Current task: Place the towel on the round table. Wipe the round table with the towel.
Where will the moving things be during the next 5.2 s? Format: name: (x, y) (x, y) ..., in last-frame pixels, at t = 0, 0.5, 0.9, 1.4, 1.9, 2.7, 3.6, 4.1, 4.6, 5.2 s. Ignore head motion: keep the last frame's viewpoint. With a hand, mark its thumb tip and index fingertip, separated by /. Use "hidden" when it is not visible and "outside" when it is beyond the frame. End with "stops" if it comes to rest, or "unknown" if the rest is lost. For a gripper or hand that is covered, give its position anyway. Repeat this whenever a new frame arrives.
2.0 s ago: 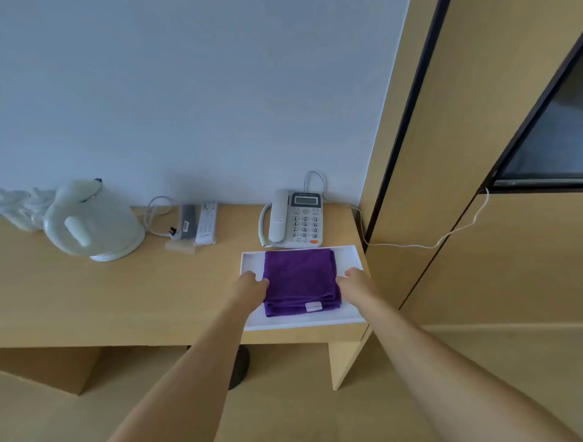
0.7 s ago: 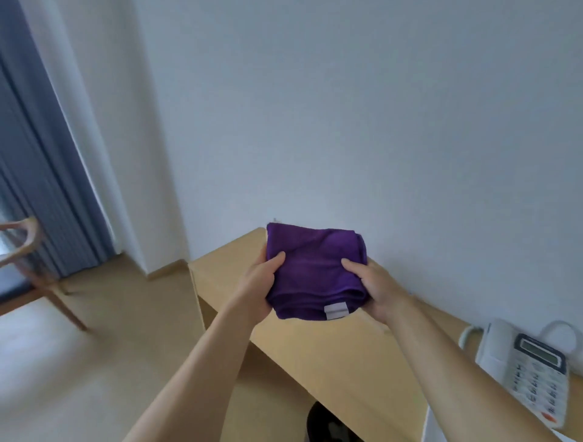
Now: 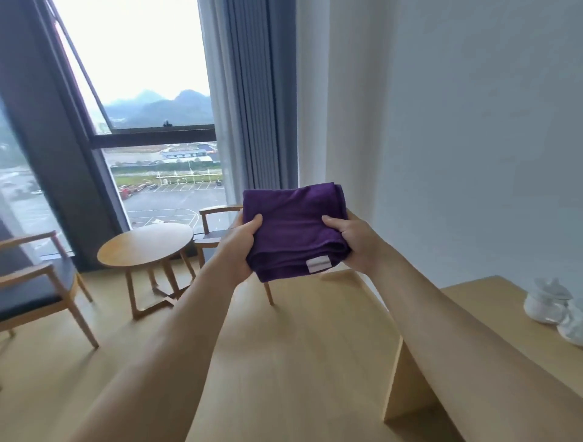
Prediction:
purple towel: (295, 231) (190, 200) (153, 220) (133, 212) (132, 210) (139, 252) (114, 255) (121, 254) (127, 247) (110, 249)
left hand: (262, 217)/(263, 206) (161, 194)/(159, 187) (128, 217)/(128, 209) (114, 208)/(113, 200) (117, 207)/(117, 200) (152, 247)/(145, 244) (127, 249)/(119, 248) (130, 254)/(131, 249) (139, 241)/(132, 240) (122, 245)/(116, 244)
right hand: (321, 221)/(317, 206) (207, 190)/(207, 184) (165, 211)/(164, 206) (144, 207)/(143, 202) (141, 206)/(140, 205) (155, 247)/(155, 242) (159, 248)/(158, 243) (159, 248)/(159, 242) (157, 248)/(159, 242) (151, 242)/(152, 240)

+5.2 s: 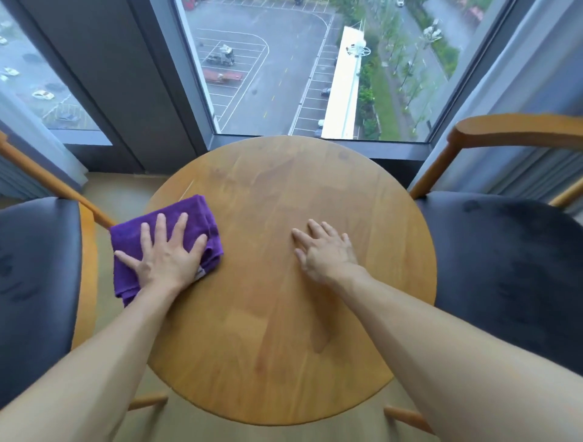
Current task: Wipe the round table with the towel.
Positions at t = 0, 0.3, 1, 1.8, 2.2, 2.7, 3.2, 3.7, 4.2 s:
purple towel: (166, 248) (237, 246) (233, 222) (226, 199) (215, 173) (318, 162) (309, 175) (306, 171) (367, 184)
left hand: (202, 235)/(182, 217) (273, 247)/(261, 217) (265, 222)/(257, 197) (249, 209)/(251, 183) (247, 156)/(225, 146) (301, 161)/(312, 150) (213, 190)/(211, 171) (244, 181)/(219, 176) (273, 197)/(267, 176)
right hand: (296, 247)/(294, 227) (291, 248)/(291, 218) (289, 221)/(287, 196) (287, 172)/(281, 157) (297, 165)/(293, 151) (317, 151)/(322, 137) (279, 182)/(290, 157) (273, 179)/(289, 152) (338, 193)/(350, 166)

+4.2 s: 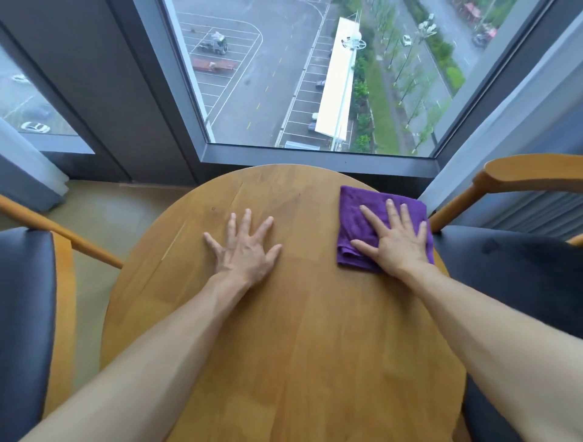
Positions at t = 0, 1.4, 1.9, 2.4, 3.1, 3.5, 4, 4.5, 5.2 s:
purple towel: (383, 230) (395, 351) (352, 388) (383, 441) outside outside (185, 411) (225, 393) (284, 305)
left hand: (278, 242)/(270, 215) (289, 318)/(291, 284) (250, 347)/(257, 314) (274, 382)/(283, 343) outside/(281, 397) outside/(256, 397) (229, 400)/(195, 355) (259, 398)/(263, 348) (331, 311)/(307, 268)
right hand: (351, 240)/(364, 206) (351, 361)/(368, 310) (321, 411)/(324, 354) outside/(356, 395) outside/(325, 420) (304, 430)/(295, 389) (297, 421)/(293, 375) (271, 388)/(279, 342) (376, 302)/(369, 277)

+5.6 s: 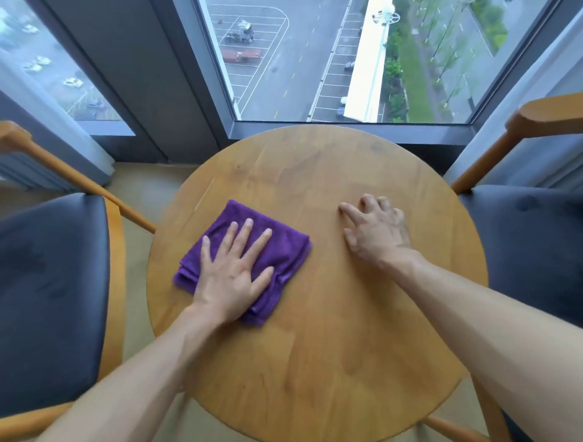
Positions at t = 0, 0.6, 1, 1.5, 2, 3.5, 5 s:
purple towel: (243, 261) (297, 207) (217, 193) (291, 183) (263, 147) (417, 195) (474, 300)
left hand: (269, 267)/(265, 231) (333, 209)/(324, 178) (239, 197)/(236, 170) (315, 192)/(314, 163) (289, 131)/(273, 132) (341, 238)/(328, 187) (339, 359)/(334, 268)
right hand: (345, 226)/(342, 202) (331, 199)/(332, 185) (323, 188)/(334, 184) (340, 186)/(346, 181) (339, 189)/(351, 165) (408, 177)/(433, 162) (459, 290)/(524, 283)

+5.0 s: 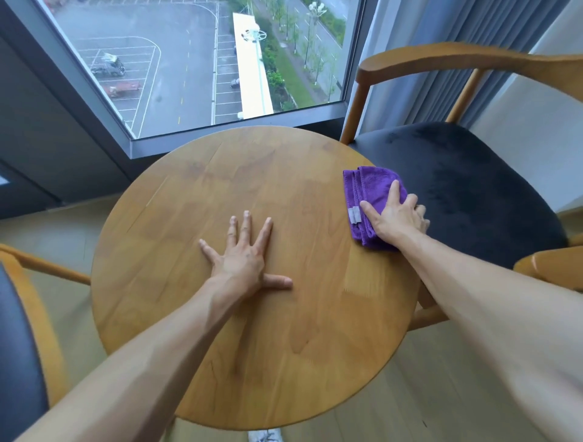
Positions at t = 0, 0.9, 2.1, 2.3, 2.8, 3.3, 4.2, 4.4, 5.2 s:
purple towel: (375, 205) (363, 232) (235, 353) (213, 362) (191, 368) (129, 349) (174, 257) (133, 284) (184, 181)
left hand: (295, 283)/(268, 216) (258, 261)/(252, 196) (162, 329)/(170, 315) (167, 364)/(152, 378) (187, 381)/(158, 357) (139, 343)/(77, 352) (201, 243)/(186, 218) (150, 275)/(140, 245) (201, 178)/(202, 152)
right hand: (362, 200)/(400, 181) (350, 225)/(398, 219) (217, 395)/(273, 359) (189, 386)/(245, 364) (237, 325)/(237, 306) (231, 296)/(231, 266) (228, 252)/(221, 243) (233, 239)/(228, 216) (236, 166)/(235, 150)

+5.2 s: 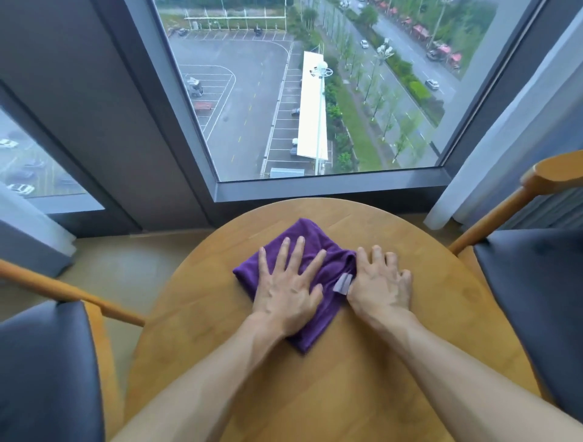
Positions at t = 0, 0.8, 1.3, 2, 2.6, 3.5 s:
purple towel: (297, 282) (343, 226) (381, 312) (326, 283) (375, 393) outside
left hand: (318, 283)/(321, 248) (371, 221)/(358, 196) (405, 315)/(408, 281) (367, 275)/(334, 248) (406, 407)/(395, 349) outside/(434, 424)
right hand: (361, 275)/(358, 250) (377, 256)/(375, 236) (416, 250)/(411, 241) (432, 276)/(421, 253) (400, 312)/(393, 289) (422, 393)/(403, 355)

